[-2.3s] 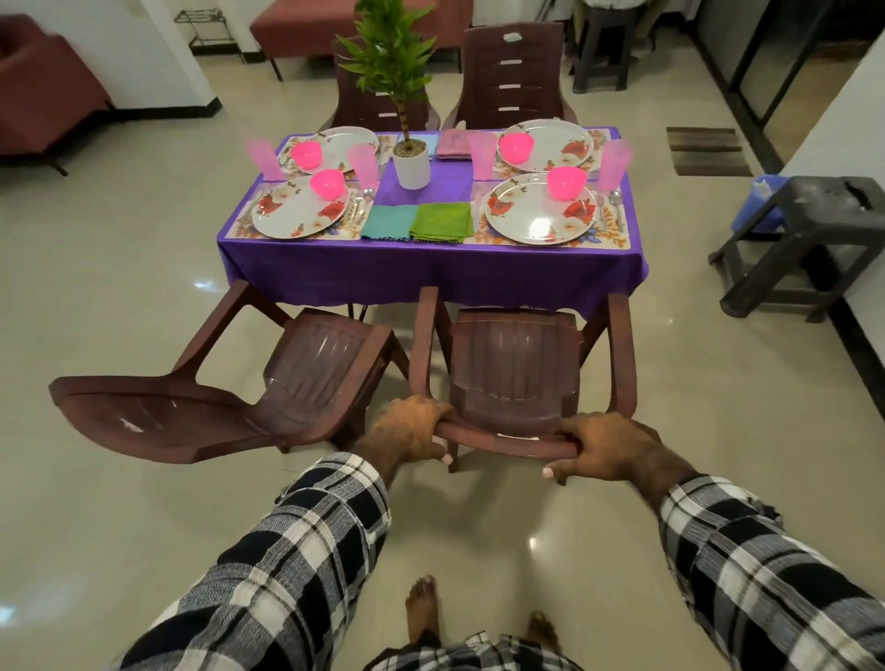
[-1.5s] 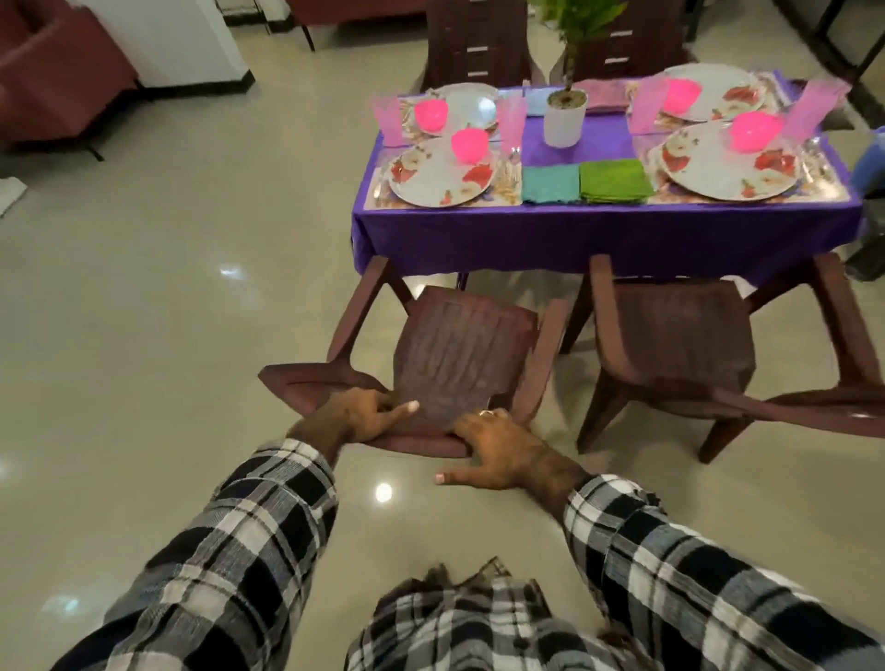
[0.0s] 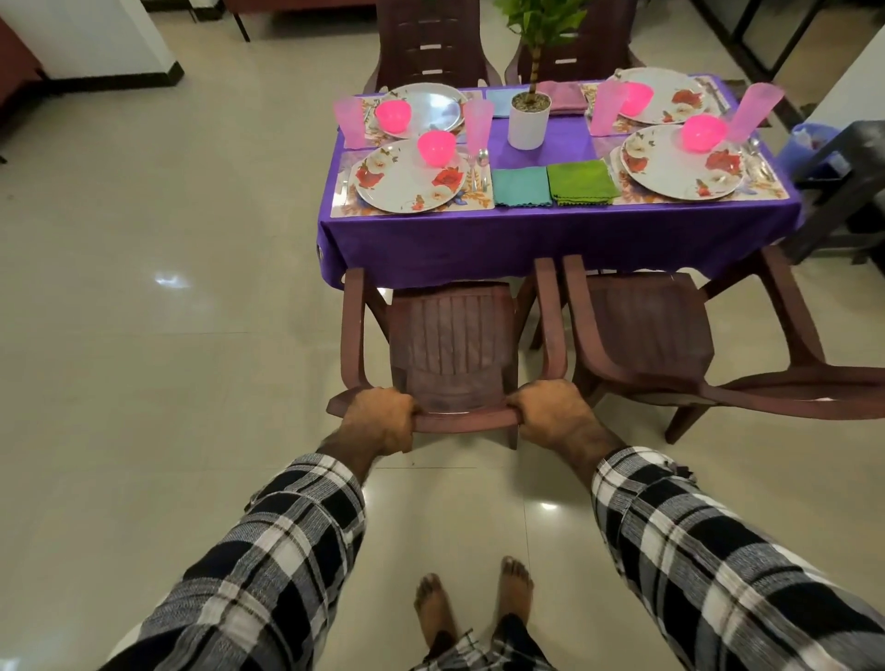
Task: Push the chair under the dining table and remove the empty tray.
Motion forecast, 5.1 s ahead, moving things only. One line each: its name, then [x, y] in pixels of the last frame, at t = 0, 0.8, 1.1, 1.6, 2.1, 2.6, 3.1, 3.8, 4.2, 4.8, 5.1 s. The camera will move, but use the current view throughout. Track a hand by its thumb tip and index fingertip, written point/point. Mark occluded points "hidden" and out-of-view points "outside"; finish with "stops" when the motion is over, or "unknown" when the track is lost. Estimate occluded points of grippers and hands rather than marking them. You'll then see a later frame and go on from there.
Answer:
left hand: [404, 433]/[421, 421] [443, 441]/[416, 418] [377, 389]/[356, 386] [179, 369]/[167, 344] [162, 289]/[156, 275] [153, 188]/[150, 185] [163, 111]/[169, 108] [236, 40]/[238, 39] [268, 5]/[272, 3] outside outside
right hand: [516, 424]/[515, 415] [475, 426]/[485, 395] [424, 394]/[450, 377] [227, 359]/[269, 330] [201, 289]/[235, 268] [188, 189]/[219, 175] [201, 128]/[234, 121] [260, 49]/[285, 41] [287, 15]/[313, 11] outside outside

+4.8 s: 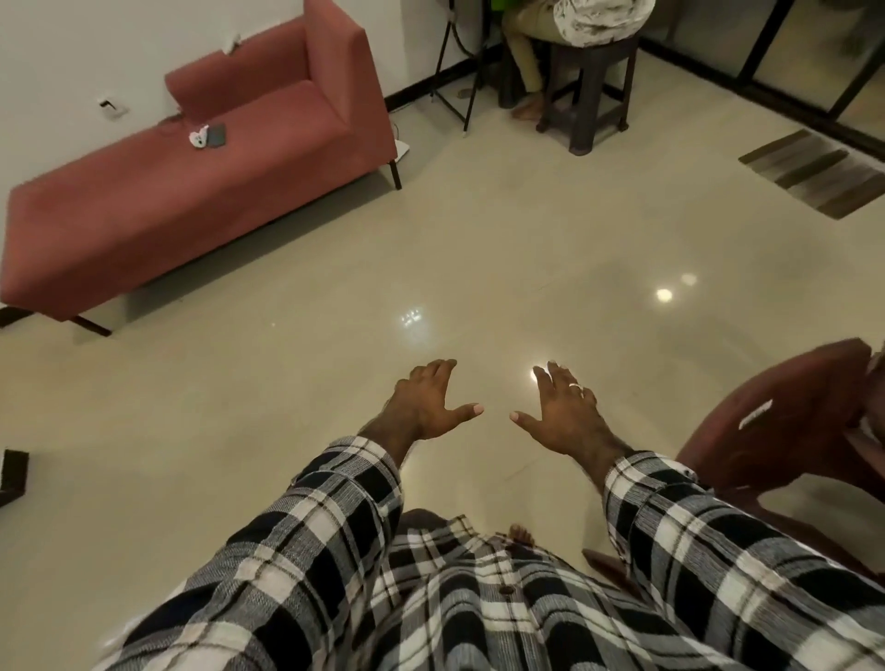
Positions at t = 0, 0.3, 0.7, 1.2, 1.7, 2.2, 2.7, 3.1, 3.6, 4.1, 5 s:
left hand: [479, 406]/[451, 361] [505, 303]/[490, 266] [562, 223]/[561, 191] [699, 169]/[701, 145] [832, 115]/[846, 100] outside outside outside outside outside outside
right hand: [514, 410]/[541, 368] [538, 323]/[569, 292] [594, 254]/[637, 237] [726, 199]/[771, 192] [861, 146]/outside outside outside outside outside outside outside

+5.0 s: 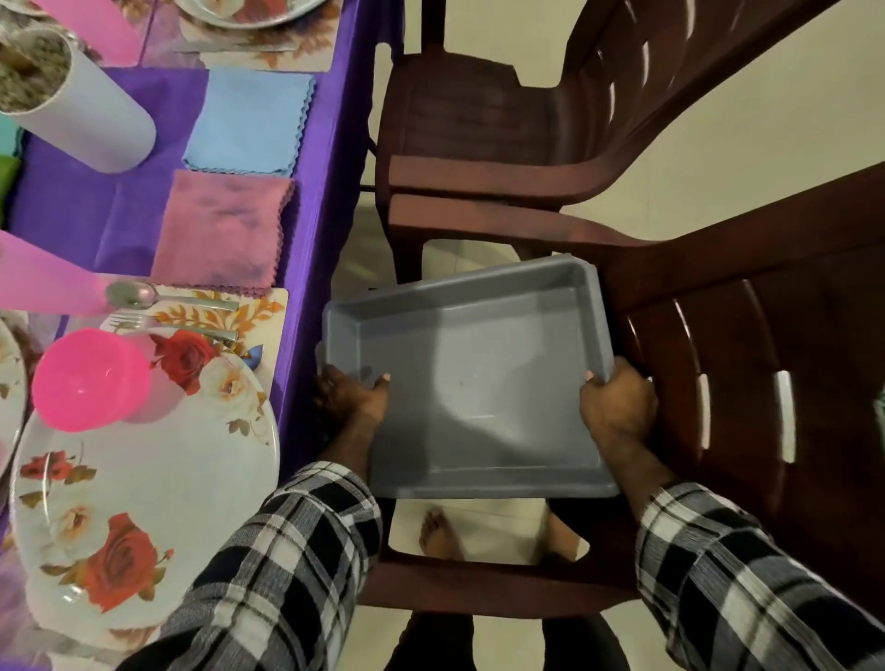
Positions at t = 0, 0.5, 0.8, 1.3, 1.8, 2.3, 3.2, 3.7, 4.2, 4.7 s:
gray plastic tray: [470, 380] [531, 364] [609, 332] [352, 434] outside hidden outside outside outside outside
left hand: [389, 380]/[329, 371] [398, 351]/[353, 369] [404, 323]/[352, 348] outside unknown
right hand: [593, 378]/[604, 379] [718, 350]/[736, 352] outside outside unknown

